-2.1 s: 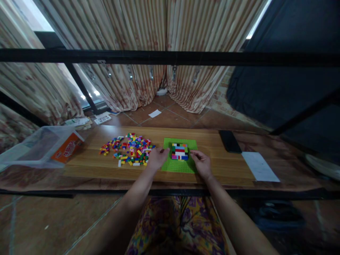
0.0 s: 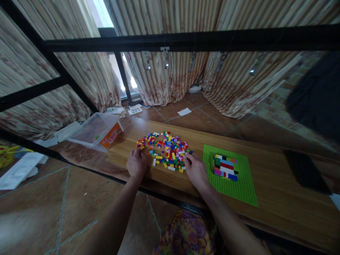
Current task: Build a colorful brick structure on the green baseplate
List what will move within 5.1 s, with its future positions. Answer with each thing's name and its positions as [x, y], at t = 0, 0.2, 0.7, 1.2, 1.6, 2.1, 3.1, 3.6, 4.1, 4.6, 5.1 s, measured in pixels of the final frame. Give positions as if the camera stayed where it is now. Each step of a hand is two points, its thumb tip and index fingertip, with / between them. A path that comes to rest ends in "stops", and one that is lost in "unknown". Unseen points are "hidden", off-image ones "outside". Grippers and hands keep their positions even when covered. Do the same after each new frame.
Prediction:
long yellow brick: hidden hidden hidden [181, 159] [187, 165] [194, 174] [196, 180] [182, 178] [182, 171] stops
small red brick: hidden hidden hidden [183, 160] [189, 170] hidden hidden hidden hidden hidden hidden
small pink brick: hidden hidden hidden hidden [189, 165] [196, 172] hidden hidden hidden hidden hidden
left hand: [141, 152]/[142, 151] [141, 153]/[142, 151] [141, 153]/[142, 151] [153, 153]/[153, 151] [190, 169]/[187, 166] [197, 178]/[193, 174] [199, 182]/[196, 182] [183, 178]/[180, 178] [179, 173]/[182, 173] [167, 171]/[168, 169] [157, 164]/[156, 159]
right hand: [186, 159]/[182, 157] [180, 155]/[177, 153] [171, 153]/[167, 154] [187, 161]/[183, 157] [195, 170]/[192, 165] [196, 177]/[195, 180] [197, 173]/[193, 178] [193, 161]/[189, 162] [192, 163]/[190, 161] [196, 176]/[191, 175] [193, 182]/[188, 181]

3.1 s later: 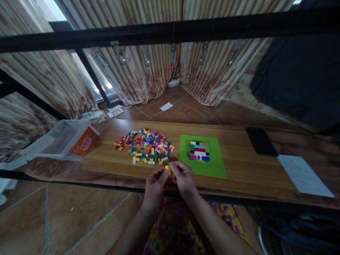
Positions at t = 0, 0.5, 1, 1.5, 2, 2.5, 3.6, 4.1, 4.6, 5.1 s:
long yellow brick: [168, 169] [158, 170] [160, 164] stops
left hand: [171, 170]/[171, 171] [160, 170]/[158, 170] [158, 166]/[161, 166] [146, 167]/[147, 165] [137, 162]/[136, 157] [139, 160]/[138, 158] [136, 153]/[137, 154] [161, 171]/[165, 174] [170, 181]/[169, 187] [162, 177]/[161, 181]
right hand: [170, 163]/[169, 168] [171, 152]/[168, 154] [170, 155]/[168, 153] [173, 166]/[169, 165] [171, 171]/[166, 172] [172, 171]/[167, 172] [172, 170]/[168, 171] [164, 168]/[162, 169] [168, 179]/[167, 183] [171, 158]/[169, 158]

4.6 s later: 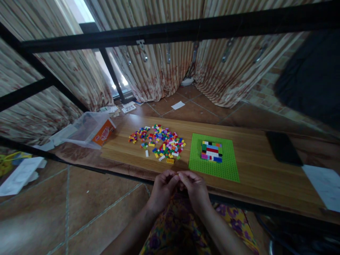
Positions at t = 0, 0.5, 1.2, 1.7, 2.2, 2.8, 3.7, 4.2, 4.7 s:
small yellow brick: hidden hidden hidden hidden hidden [168, 169] [191, 163] [195, 156] [199, 151]
small yellow brick: hidden hidden hidden hidden hidden [202, 170] [229, 156] [223, 156] [221, 155]
left hand: [181, 175]/[179, 181] [173, 171]/[171, 175] [167, 166]/[167, 166] [168, 167]/[166, 165] [168, 168]/[167, 165] [168, 169]/[169, 167] [191, 164]/[190, 161] [195, 154]/[197, 153] [197, 152]/[197, 148]
right hand: [179, 173]/[177, 177] [182, 155]/[180, 155] [173, 157]/[169, 158] [170, 156]/[169, 158] [170, 154]/[169, 157] [204, 170]/[200, 171] [228, 155]/[223, 157] [222, 154]/[220, 157] [220, 154]/[220, 156]

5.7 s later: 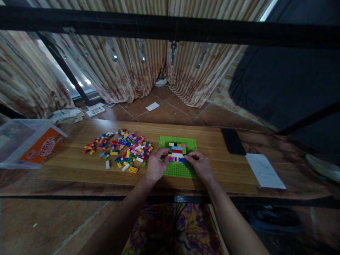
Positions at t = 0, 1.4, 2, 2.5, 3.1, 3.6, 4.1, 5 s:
left hand: [167, 157]/[170, 151] [168, 154]/[170, 151] [167, 157]/[168, 152] [112, 177]/[115, 171] [84, 159]/[87, 152] [87, 157]/[89, 152] stops
right hand: [184, 156]/[187, 158] [186, 155]/[187, 158] [192, 150]/[188, 156] [196, 152]/[192, 157] [145, 175]/[145, 174] [132, 170]/[133, 168] [145, 165]/[143, 165] [132, 152]/[130, 154]

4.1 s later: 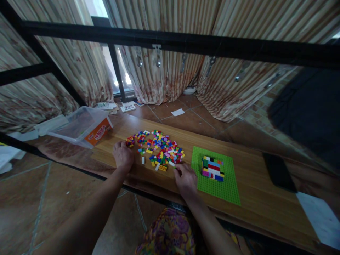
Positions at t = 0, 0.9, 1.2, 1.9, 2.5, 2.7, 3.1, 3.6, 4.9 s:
right hand: [176, 169]/[174, 169] [167, 153]/[165, 154] [183, 166]/[180, 167] [228, 179]/[224, 177] [224, 177]/[223, 177] [224, 176]/[222, 176] [224, 176]/[222, 176] [213, 184]/[210, 182] [196, 175]/[191, 174]

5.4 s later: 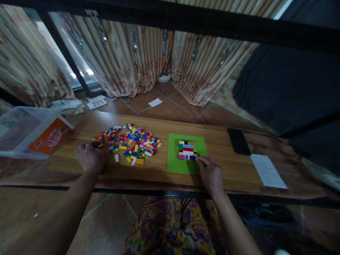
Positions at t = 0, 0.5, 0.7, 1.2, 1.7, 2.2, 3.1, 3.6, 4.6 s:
right hand: [199, 160]/[195, 158] [198, 159]/[196, 159] [199, 159]/[196, 159] [197, 156]/[197, 157] [197, 156]/[196, 157] [200, 155]/[198, 157] [156, 153]/[152, 154] [152, 152]/[149, 154] [163, 158]/[160, 161]

